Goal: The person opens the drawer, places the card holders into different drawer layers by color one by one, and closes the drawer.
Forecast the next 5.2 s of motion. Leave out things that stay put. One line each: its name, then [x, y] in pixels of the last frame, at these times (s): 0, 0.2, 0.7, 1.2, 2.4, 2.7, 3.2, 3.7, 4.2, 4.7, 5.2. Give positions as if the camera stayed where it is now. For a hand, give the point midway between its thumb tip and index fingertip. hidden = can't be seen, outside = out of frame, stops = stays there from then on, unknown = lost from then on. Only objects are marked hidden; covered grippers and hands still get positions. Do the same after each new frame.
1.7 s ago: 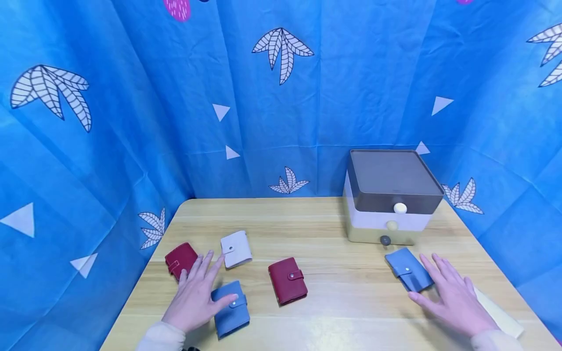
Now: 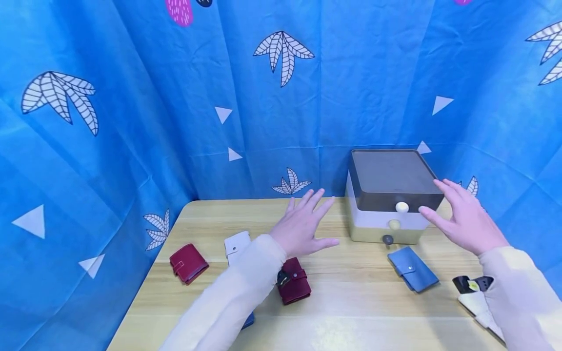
three-tier drawer box: [393, 193] [393, 193] [393, 193] [394, 192] [385, 193] [376, 195] [362, 197] [341, 199] [325, 199] [316, 198] [311, 195]
dark gray drawer with white knob: [400, 203] [400, 203] [400, 203] [400, 202] [393, 204] [383, 205] [367, 208] [344, 210] [327, 210] [317, 208] [313, 204]
left hand: [334, 219] [348, 212] [367, 200] [387, 205] [378, 209] unknown
right hand: [428, 195] [429, 186] [420, 176] unknown

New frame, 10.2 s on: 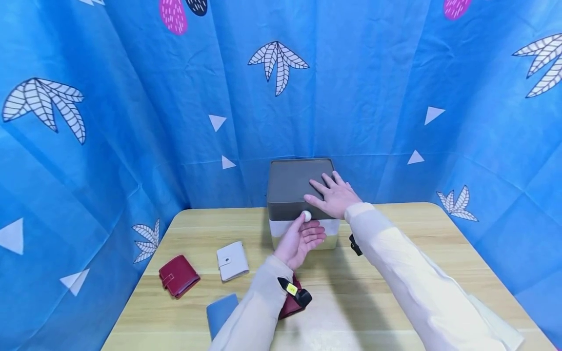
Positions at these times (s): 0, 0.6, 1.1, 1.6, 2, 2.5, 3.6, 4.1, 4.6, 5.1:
dark gray drawer with white knob: [305, 211] [304, 210] [304, 210] [304, 210] [305, 212] [305, 215] [306, 224] [307, 227] [307, 230] [309, 233]
left hand: [309, 218] [308, 215] [308, 216] [309, 216] [308, 218] [309, 223] [310, 241] [311, 248] [312, 254] [315, 262]

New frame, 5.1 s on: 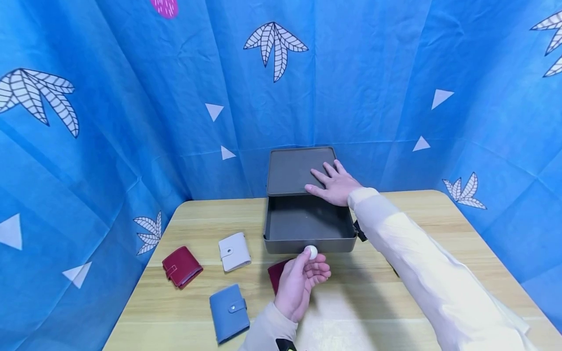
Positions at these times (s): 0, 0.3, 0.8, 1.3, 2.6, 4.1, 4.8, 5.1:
left hand: [314, 254] [314, 256] [313, 256] [302, 259] [251, 268] [229, 306] stops

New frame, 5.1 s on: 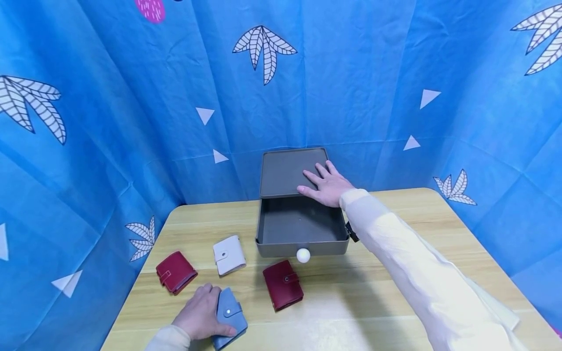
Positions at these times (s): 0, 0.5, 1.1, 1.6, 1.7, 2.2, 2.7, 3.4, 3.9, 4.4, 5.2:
blue card holder: [229, 316] [227, 313] [225, 311] [225, 313] [225, 313] [224, 315] [226, 311] [231, 301] [232, 293] [231, 286] [221, 252]
left hand: [223, 314] [222, 302] [219, 290] [215, 296] [215, 297] [214, 299] [214, 296] [216, 289] [221, 286] [218, 282] [205, 251]

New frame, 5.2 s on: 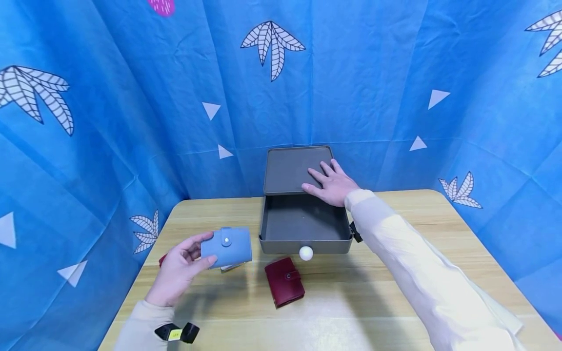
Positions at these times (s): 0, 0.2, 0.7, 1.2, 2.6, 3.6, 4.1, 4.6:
blue card holder: [226, 248] [224, 239] [232, 226] [235, 218] [297, 211] [312, 216] [316, 215] [318, 213]
left hand: [209, 246] [206, 238] [214, 225] [218, 214] [287, 203] [305, 207] stops

